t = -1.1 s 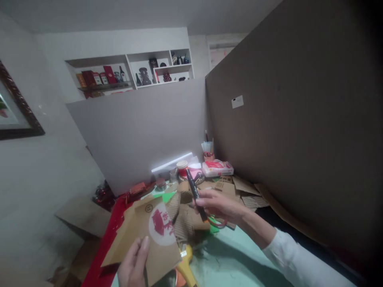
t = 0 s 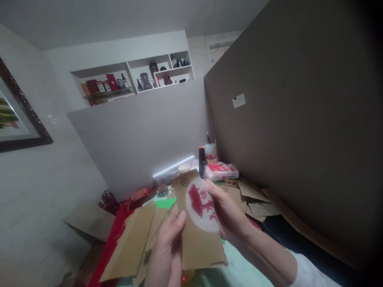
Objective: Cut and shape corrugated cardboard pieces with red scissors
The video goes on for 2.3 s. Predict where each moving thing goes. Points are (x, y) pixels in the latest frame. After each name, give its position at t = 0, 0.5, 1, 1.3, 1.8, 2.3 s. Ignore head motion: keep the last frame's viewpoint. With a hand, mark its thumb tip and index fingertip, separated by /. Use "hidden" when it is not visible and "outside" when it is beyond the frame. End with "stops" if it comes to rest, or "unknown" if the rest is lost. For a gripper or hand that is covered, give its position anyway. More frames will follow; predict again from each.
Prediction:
cardboard piece with red and white logo: (199, 219) (219, 232) (206, 228) (184, 214) (191, 212) (202, 196)
black marker with orange end: (202, 169) (210, 164) (218, 159) (238, 181) (229, 203) (244, 187)
left hand: (186, 209)/(190, 206) (205, 219)/(201, 234) (193, 213)/(191, 228) (172, 204)/(172, 214) (178, 209)/(182, 207) unknown

